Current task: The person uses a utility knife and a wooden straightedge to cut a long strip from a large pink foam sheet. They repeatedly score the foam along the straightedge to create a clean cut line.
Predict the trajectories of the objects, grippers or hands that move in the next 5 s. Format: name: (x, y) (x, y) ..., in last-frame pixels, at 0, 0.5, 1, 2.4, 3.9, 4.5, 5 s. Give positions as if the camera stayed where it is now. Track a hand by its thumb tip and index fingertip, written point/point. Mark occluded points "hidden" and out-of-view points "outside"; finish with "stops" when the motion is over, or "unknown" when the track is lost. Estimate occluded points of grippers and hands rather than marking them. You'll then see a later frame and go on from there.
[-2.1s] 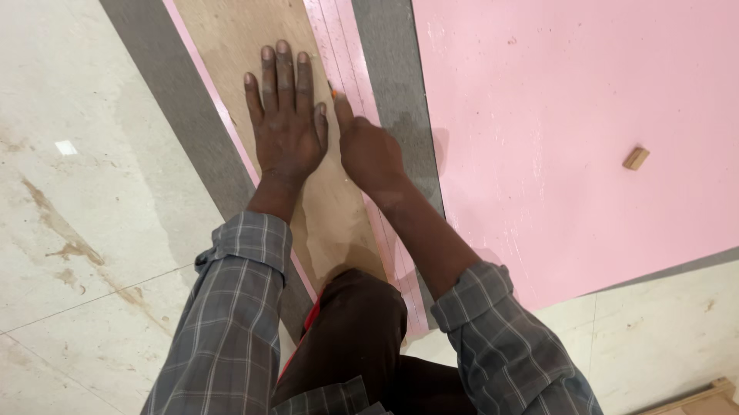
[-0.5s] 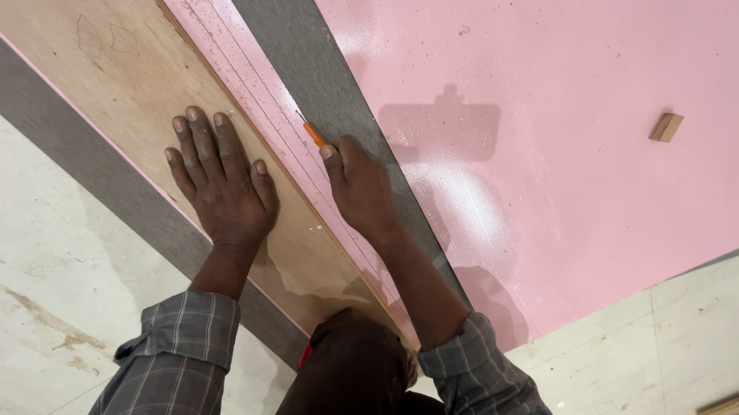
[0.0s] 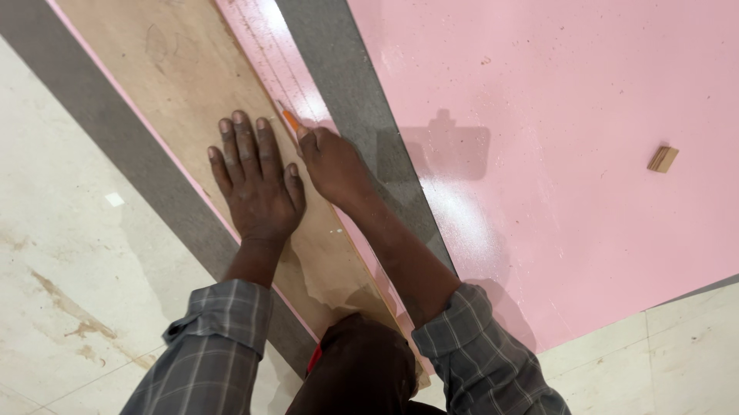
orange utility knife: (292, 121) (282, 110) (277, 101) (280, 98) (452, 248) (421, 256) (357, 213)
left hand: (287, 160)/(258, 120) (288, 161)/(257, 120) (285, 159)/(258, 119) (285, 158)/(255, 118) (357, 270)/(332, 242) stops
right hand: (304, 129)/(308, 153) (293, 105)/(295, 146) (289, 104)/(300, 131) (291, 104)/(298, 140) (462, 266)/(452, 266) (432, 271)/(428, 282) (367, 223)/(364, 236)

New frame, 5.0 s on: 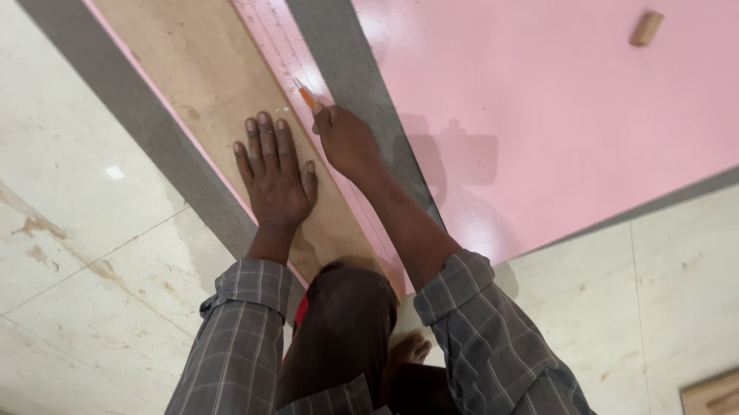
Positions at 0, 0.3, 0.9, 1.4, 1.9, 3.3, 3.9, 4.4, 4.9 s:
orange utility knife: (308, 98) (282, 76) (280, 70) (326, 145) (371, 214) (379, 247) (359, 199) (328, 147) (314, 121)
left hand: (309, 160)/(278, 123) (307, 159)/(278, 124) (307, 161)/(279, 124) (308, 159)/(279, 123) (307, 163)/(278, 125) (313, 161)/(285, 123) (352, 258)/(323, 197) (352, 264)/(322, 196) (353, 266)/(320, 198)
right hand: (318, 105)/(320, 130) (292, 80)/(298, 106) (291, 70)/(304, 99) (336, 152)/(345, 170) (377, 220)/(380, 241) (390, 254)/(393, 266) (368, 205)/(368, 226) (336, 153)/(342, 171) (323, 127)/(334, 143)

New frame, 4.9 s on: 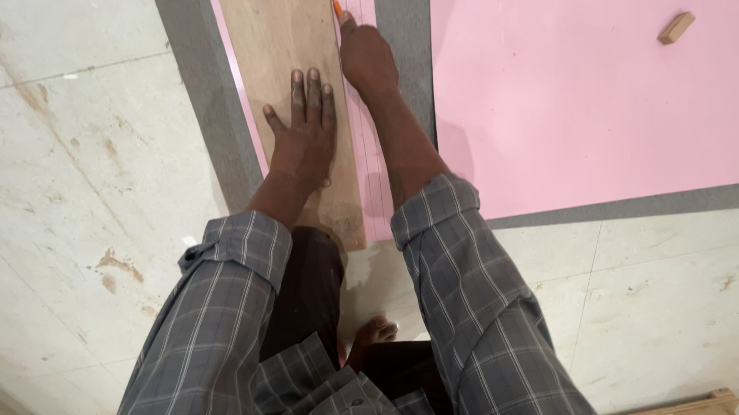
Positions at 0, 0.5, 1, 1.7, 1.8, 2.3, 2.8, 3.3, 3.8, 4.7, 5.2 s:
orange utility knife: (338, 9) (354, 104) (369, 204) (353, 112) (352, 112) (368, 216) (374, 203) (362, 170) (370, 243) (369, 232) (368, 233)
left hand: (329, 181)/(322, 86) (327, 160)/(325, 78) (332, 172)/(325, 82) (340, 208)/(329, 124) (340, 207)/(330, 122) (338, 180)/(327, 119) (338, 183)/(328, 121) (338, 199)/(327, 122) (333, 174)/(325, 123) (335, 182)/(326, 122) (332, 182)/(325, 122)
right hand: (347, 15)/(349, 48) (361, 111)/(363, 128) (376, 206)/(376, 223) (361, 120)/(360, 143) (361, 116)/(360, 138) (372, 227)/(371, 236) (381, 212)/(378, 231) (368, 178)/(366, 200) (376, 255)/(373, 266) (376, 239)/(373, 256) (376, 245)/(373, 259)

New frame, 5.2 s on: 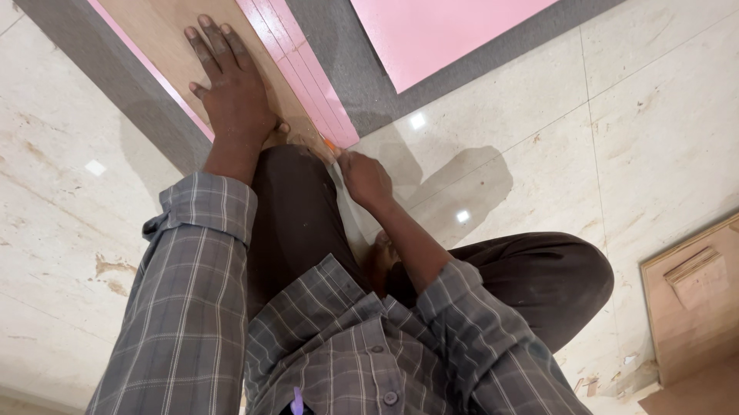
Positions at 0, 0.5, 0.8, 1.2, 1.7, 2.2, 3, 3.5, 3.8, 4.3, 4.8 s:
orange utility knife: (330, 146) (332, 144) (343, 166) (339, 162) (339, 162) (299, 94) (262, 35) (267, 41) (316, 121) (350, 159) (364, 141)
left hand: (269, 104)/(222, 32) (282, 110)/(221, 25) (267, 96)/(222, 25) (280, 110)/(220, 28) (281, 108)/(221, 22) (284, 112)/(222, 26) (284, 119)/(221, 29) (283, 120)/(219, 27) (272, 90)/(220, 21) (292, 123)/(225, 22) (295, 131)/(227, 24)
right hand: (341, 154)/(348, 173) (342, 151)/(349, 168) (352, 170)/(358, 186) (345, 168)/(349, 183) (349, 167)/(353, 179) (310, 99)/(319, 130) (272, 41)/(284, 73) (278, 48)/(292, 79) (323, 126)/(332, 145) (357, 161)/(361, 184) (365, 155)/(352, 160)

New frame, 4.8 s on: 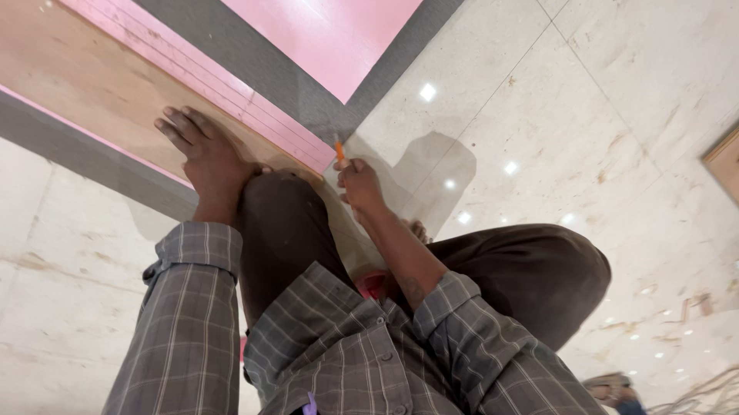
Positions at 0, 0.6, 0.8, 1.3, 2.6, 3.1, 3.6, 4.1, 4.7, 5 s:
orange utility knife: (339, 152) (309, 159) (298, 148) (307, 164) stops
left hand: (272, 170)/(181, 111) (291, 163)/(295, 150) (280, 143)/(292, 140) (291, 159)/(292, 154) (296, 156)/(303, 152) (289, 160)/(294, 151) (296, 157)/(302, 151) (299, 158)/(307, 154) (292, 157)/(298, 149) (300, 160)/(303, 151)
right hand: (344, 164)/(337, 172) (302, 151)/(291, 154) (312, 172)/(305, 186) (306, 185)/(311, 197) (306, 182)/(310, 192) stops

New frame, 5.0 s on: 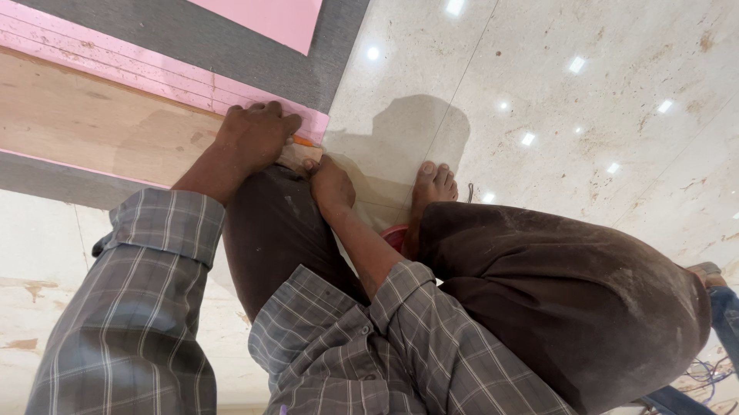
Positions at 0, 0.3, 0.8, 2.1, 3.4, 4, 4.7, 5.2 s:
orange utility knife: (303, 141) (302, 140) (301, 141) (303, 141) (207, 94) (127, 173) (153, 106) (238, 89)
left hand: (288, 138)/(290, 126) (287, 138)/(289, 127) (287, 137)/(292, 126) (289, 136)/(290, 127) (211, 128)/(211, 119) (147, 196)/(173, 181) (186, 163)/(144, 176) (271, 179)/(251, 194)
right hand: (312, 162)/(317, 166) (309, 159)/(317, 166) (308, 159)/(319, 168) (307, 158)/(316, 166) (255, 155)/(267, 119) (179, 200)/(151, 159) (175, 134)/(170, 126) (252, 99)/(258, 91)

